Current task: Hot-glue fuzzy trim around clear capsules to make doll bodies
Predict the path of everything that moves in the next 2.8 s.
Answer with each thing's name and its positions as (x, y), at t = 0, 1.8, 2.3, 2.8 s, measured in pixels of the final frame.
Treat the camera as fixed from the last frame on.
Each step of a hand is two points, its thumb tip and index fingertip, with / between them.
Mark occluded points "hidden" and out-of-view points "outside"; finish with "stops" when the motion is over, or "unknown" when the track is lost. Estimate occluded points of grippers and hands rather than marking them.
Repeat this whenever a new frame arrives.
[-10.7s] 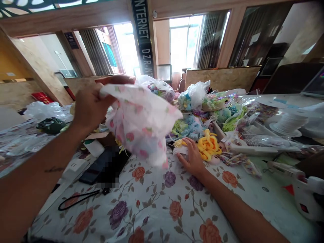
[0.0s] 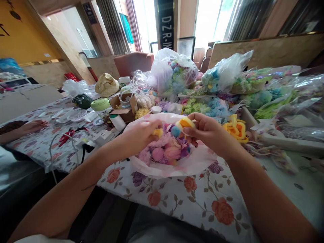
yellow and orange fuzzy ear: hidden (218, 154) (228, 156) hidden
yellow and orange fuzzy ear: (186, 124) (236, 153) (230, 159) hidden
right hand: (183, 129)/(184, 127) (237, 154)/(230, 147) (238, 140)/(234, 140) (191, 146)/(182, 154)

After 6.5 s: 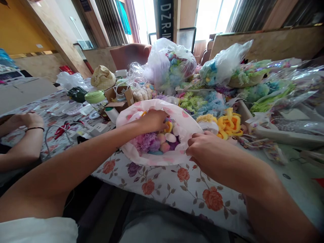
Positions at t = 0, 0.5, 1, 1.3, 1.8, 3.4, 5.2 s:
strawberry-print plastic bag of pompoms: (158, 134) (157, 134) (155, 136) (153, 136) (157, 138) (159, 138) (144, 29)
left hand: (165, 126)/(164, 125) (152, 137)/(162, 135) (122, 153)/(132, 149) (118, 155)/(128, 157) (122, 149)/(123, 157) (115, 140)/(120, 143) (158, 131)/(157, 122)
right hand: (195, 158)/(199, 166) (197, 161)/(196, 169) (189, 161)/(189, 166) (145, 150)/(144, 152) (149, 151)/(148, 151) unknown

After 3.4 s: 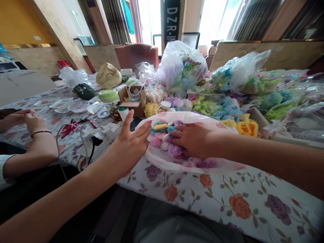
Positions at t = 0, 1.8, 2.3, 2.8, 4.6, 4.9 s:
strawberry-print plastic bag of pompoms: (185, 142) (180, 30) (160, 62) hidden hidden hidden
left hand: (142, 142)/(144, 146) (183, 134)/(183, 125) (182, 132)/(183, 123) (182, 131)/(183, 122) (179, 133)/(182, 124) (179, 133)/(183, 124)

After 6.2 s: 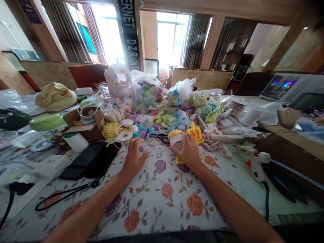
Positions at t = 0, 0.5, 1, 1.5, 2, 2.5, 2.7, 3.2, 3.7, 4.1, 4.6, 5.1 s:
capsule doll head with yellow fuzzy trim: (177, 140) (167, 145) (158, 160) (158, 165) (154, 158) (156, 162) (156, 160) (156, 159) (153, 158) (154, 158) (153, 158) (141, 149)
yellow and orange fuzzy ear: (179, 160) (179, 160) (179, 160) (179, 160) (179, 160) (179, 160) (181, 156) (173, 149) (164, 157) (163, 160) (163, 155) (151, 135)
left hand: (145, 149)/(145, 142) (145, 147)/(144, 141) (146, 161)/(152, 141) (161, 174)/(159, 152) (153, 162)/(153, 148) (156, 170)/(161, 164) (155, 169)/(161, 167) (156, 169)/(161, 169) (156, 169)/(161, 167) (156, 166)/(156, 153) (156, 168)/(153, 143) (146, 149)/(138, 140)
right hand: (172, 145)/(181, 132) (165, 154)/(172, 135) (167, 150)/(161, 152) (163, 146)/(159, 155) (155, 170)/(155, 147) (177, 149)/(180, 148) (178, 155)/(184, 154) (173, 150)/(172, 149) (164, 159)/(164, 158) (164, 159)/(163, 160) (162, 156)/(163, 158) (148, 138)/(150, 141)

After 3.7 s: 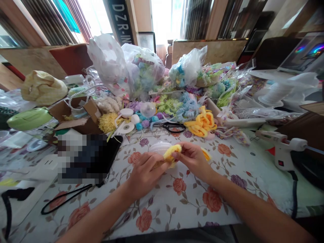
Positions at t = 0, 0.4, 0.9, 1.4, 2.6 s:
capsule doll head with yellow fuzzy trim: (160, 154) (162, 154) (160, 152) (145, 144) (150, 142)
yellow and orange fuzzy ear: (173, 152) (171, 155) (170, 153) (148, 131) (153, 128)
left hand: (165, 166)/(171, 164) (164, 162)/(162, 147) (164, 163)/(157, 135) (150, 144)/(140, 133) (153, 146)/(141, 128)
right hand: (174, 155)/(173, 153) (173, 155)/(172, 154) (170, 152)/(171, 152) (152, 131)/(154, 133) (163, 124)/(160, 131)

